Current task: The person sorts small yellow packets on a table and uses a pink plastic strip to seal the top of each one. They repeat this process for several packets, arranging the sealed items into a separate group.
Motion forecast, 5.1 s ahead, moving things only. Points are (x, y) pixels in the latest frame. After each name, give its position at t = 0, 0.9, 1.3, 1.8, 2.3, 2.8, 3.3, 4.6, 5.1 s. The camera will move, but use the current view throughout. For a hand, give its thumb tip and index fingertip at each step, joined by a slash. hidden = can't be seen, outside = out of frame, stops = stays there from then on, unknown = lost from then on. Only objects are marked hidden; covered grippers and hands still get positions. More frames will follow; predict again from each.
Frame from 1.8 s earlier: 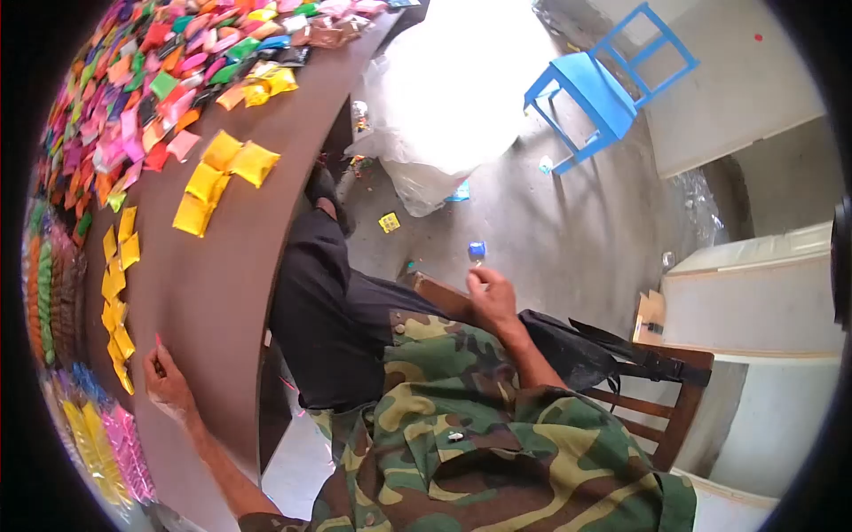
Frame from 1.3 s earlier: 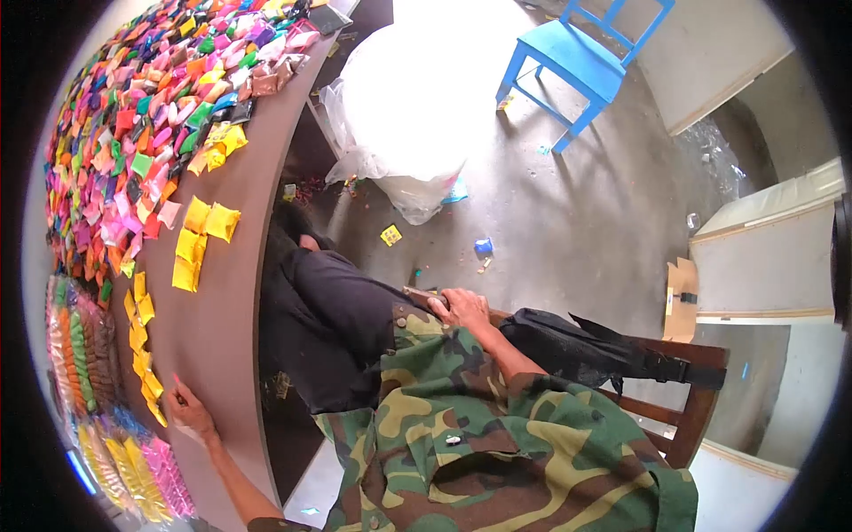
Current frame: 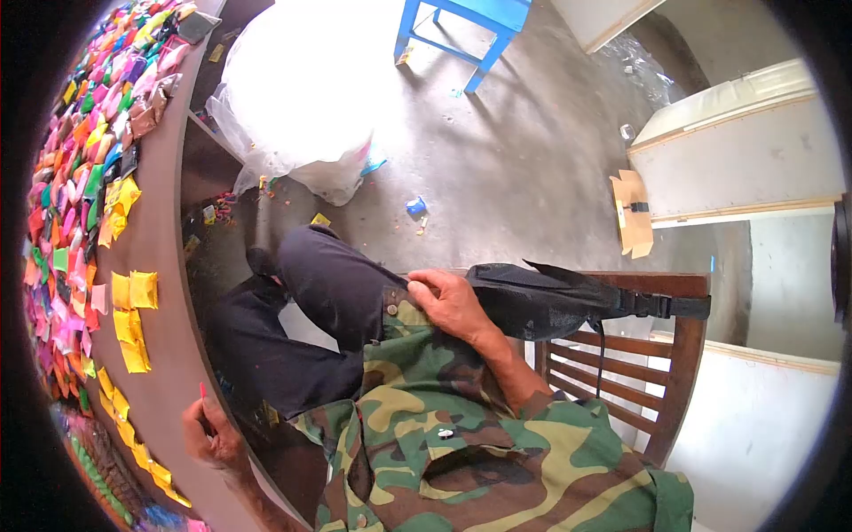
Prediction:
pink plastic strip: (202, 392) (203, 469) (196, 486) (198, 509) (199, 516) (198, 513) (199, 512) (195, 506) (196, 504)
small yellow packet: (178, 499) (178, 499) (178, 499) (178, 499) (186, 493) (196, 464) (197, 445) (205, 452) (211, 445)
small yellow packet: (161, 473) (161, 473) (161, 473) (161, 473) (159, 458) (149, 428) stops
small yellow packet: (160, 485) (160, 485) (160, 485) (160, 485) (163, 479) (167, 451) stops
left hand: (205, 402)/(204, 402) (205, 477)/(208, 477) (201, 491)/(206, 495) (202, 512)/(209, 508) (202, 518)/(209, 514) (202, 517)/(208, 512) (202, 516)/(209, 512) (202, 510)/(211, 507) (200, 507)/(208, 503)
right hand: (412, 286)/(409, 277) (299, 328)/(293, 314) (210, 432)/(198, 425) (180, 488)/(169, 491) (193, 493)/(181, 497) (202, 461)/(196, 473) (240, 472)/(198, 458) (235, 462)/(211, 460) (228, 446)/(214, 453)

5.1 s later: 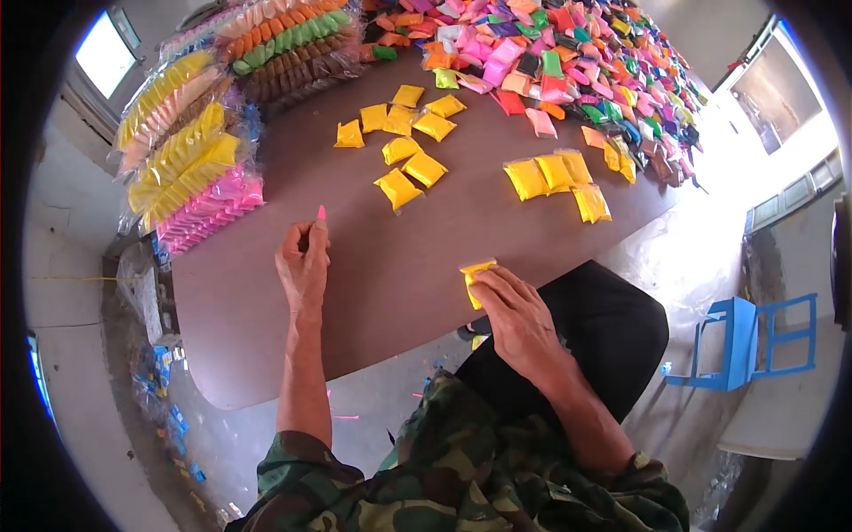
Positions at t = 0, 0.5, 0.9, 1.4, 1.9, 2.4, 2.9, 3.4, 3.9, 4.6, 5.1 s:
pink plastic strip: (321, 214) (325, 212) (326, 214) (434, 272) (458, 272) (459, 273) (460, 269) (457, 263) (459, 272) (470, 268) (483, 269)
left hand: (319, 221)/(323, 234) (322, 219)/(324, 231) (324, 222)/(325, 233) (424, 281)/(424, 274) (448, 284)/(452, 277) (450, 285)/(451, 283) (451, 281)/(451, 281) (447, 278)/(445, 280) (450, 279)/(451, 277) (459, 274)/(457, 273) (478, 276)/(474, 275)

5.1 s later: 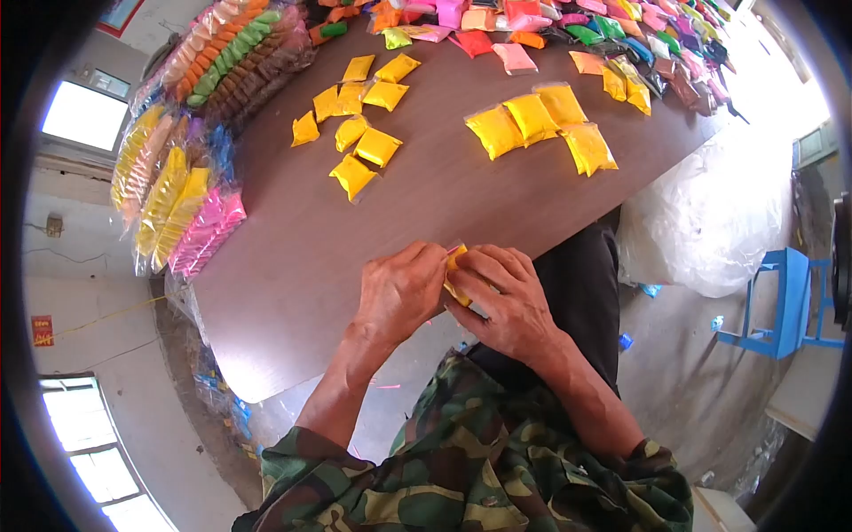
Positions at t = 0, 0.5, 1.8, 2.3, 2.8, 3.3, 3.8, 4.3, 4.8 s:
pink plastic strip: (447, 253) (454, 234) (427, 253) (431, 256) (430, 276) (408, 271) (428, 286) (428, 277) (430, 249)
left hand: (441, 262)/(437, 261) (442, 241)/(439, 243) (416, 261)/(410, 264) (419, 264)/(414, 265) (420, 283)/(416, 283) (400, 281)/(398, 279) (422, 292)/(418, 290) (420, 282)/(417, 280) (421, 255)/(418, 252)
right hand: (455, 302)/(451, 275) (457, 302)/(455, 279) (470, 305)/(464, 287) (469, 304)/(462, 287) (458, 309)/(463, 277) stops

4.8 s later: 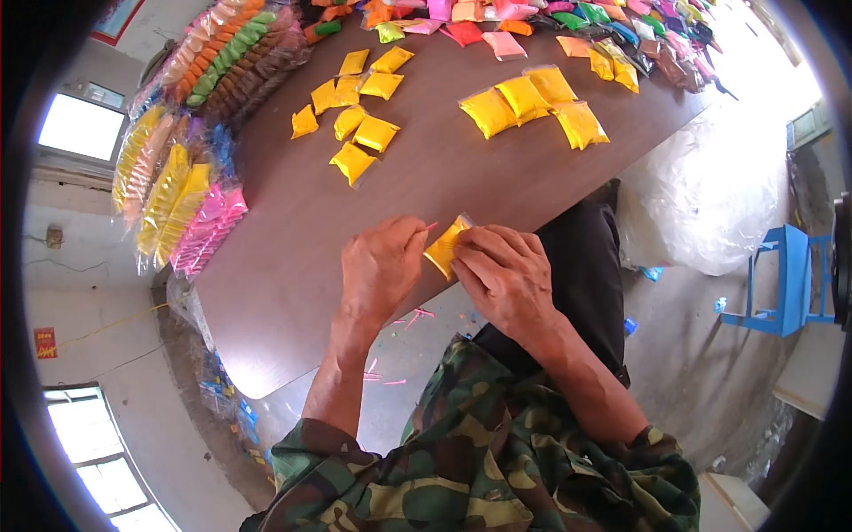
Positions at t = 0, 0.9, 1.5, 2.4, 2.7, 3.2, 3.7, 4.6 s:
pink plastic strip: (431, 226) (405, 253) (418, 251) (426, 238) (436, 250) (328, 248) (327, 250) (347, 241)
small yellow packet: (450, 246) (447, 247) (445, 247) (444, 244) (444, 244) (469, 228) stops
left hand: (423, 232)/(420, 230) (399, 264)/(395, 263) (409, 259)/(403, 262) (417, 249)/(415, 248) (428, 258)/(424, 259) (327, 256)/(325, 260) (326, 257)/(324, 262) (345, 253)/(339, 251)
right hand: (458, 266)/(460, 252) (455, 275)/(446, 251) (445, 282)/(444, 249) (461, 265)/(458, 244) (462, 261)/(457, 241) (469, 269)/(465, 222) (453, 293)/(458, 234) (465, 289)/(464, 234)

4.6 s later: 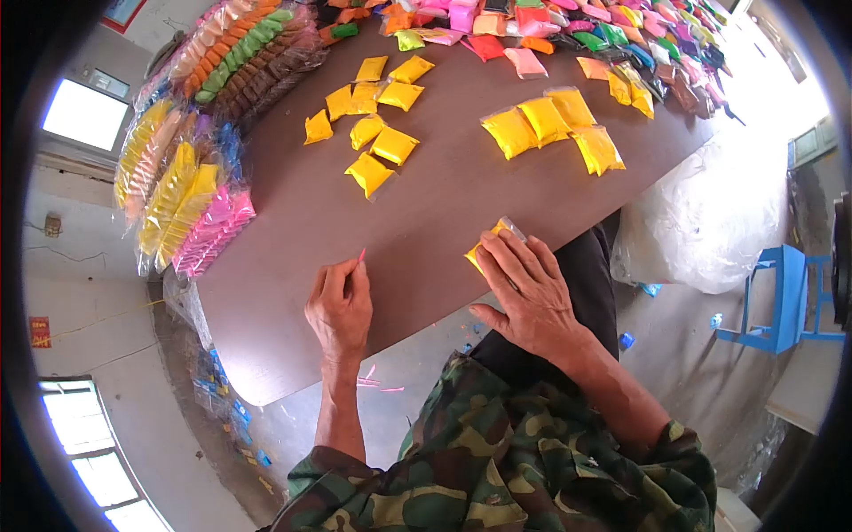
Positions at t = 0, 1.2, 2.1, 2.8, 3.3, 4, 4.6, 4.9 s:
pink plastic strip: (362, 255) (594, 333) (588, 317) (455, 276) (454, 272) (365, 270) stops
small yellow packet: (493, 247) (611, 203) (635, 206) (552, 176) (561, 160) (564, 167) stops
small yellow packet: (394, 145) (394, 145) (394, 145) (394, 145) (394, 145) (394, 145) (433, 183) (468, 229)
left hand: (359, 267)/(354, 265) (582, 342)/(586, 329) (575, 324)/(580, 317) (446, 286)/(444, 285) (447, 280)/(442, 280) (364, 279)/(360, 281) (357, 272)/(355, 276) (358, 272)/(355, 276)
right hand: (479, 308)/(482, 254) (626, 215)/(621, 198) (646, 222)/(653, 203) (558, 219)/(556, 198) (547, 212)/(556, 180) (428, 207)/(417, 180) (448, 215)/(432, 192) (463, 270)/(461, 226)

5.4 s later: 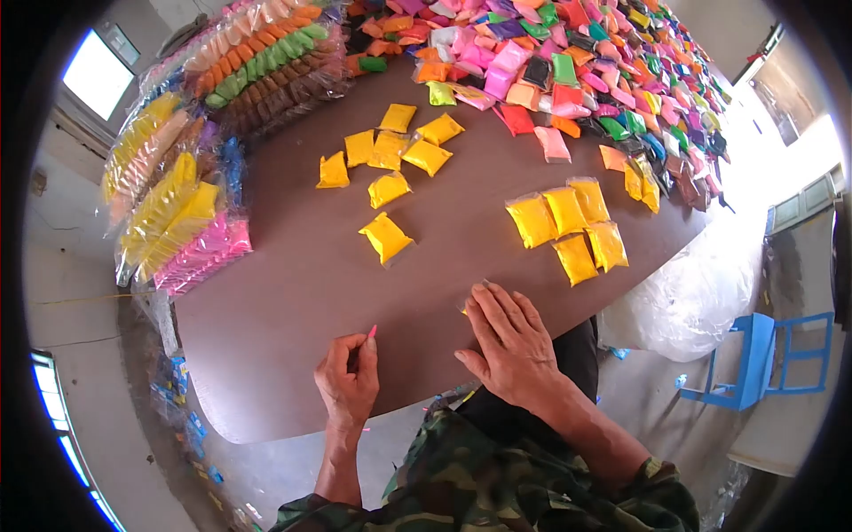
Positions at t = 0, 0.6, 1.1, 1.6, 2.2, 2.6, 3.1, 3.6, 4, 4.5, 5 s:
pink plastic strip: (373, 331) (372, 332) (370, 331) (372, 332) (471, 314) (469, 305) (487, 295) (497, 288) (498, 288) (493, 289) (487, 267)
small yellow packet: (474, 310) (476, 311) (486, 300) (489, 299) (489, 307) (488, 303) (491, 308) stops
left hand: (368, 339)/(364, 342) (368, 339)/(364, 341) (367, 338)/(361, 342) (367, 337)/(362, 343) (468, 320)/(465, 318) (460, 312)/(459, 309) (481, 299)/(478, 297) (488, 290)/(482, 289) (492, 289)/(483, 290) (485, 290)/(475, 291) (481, 271)/(469, 271)
right hand: (461, 355)/(471, 306) (461, 364)/(478, 305) (463, 371)/(481, 314) (468, 362)/(486, 313) (485, 348)/(492, 314) (483, 343)/(492, 312) (489, 336)/(496, 310) (489, 335)/(495, 309) (489, 337)/(495, 311) stops

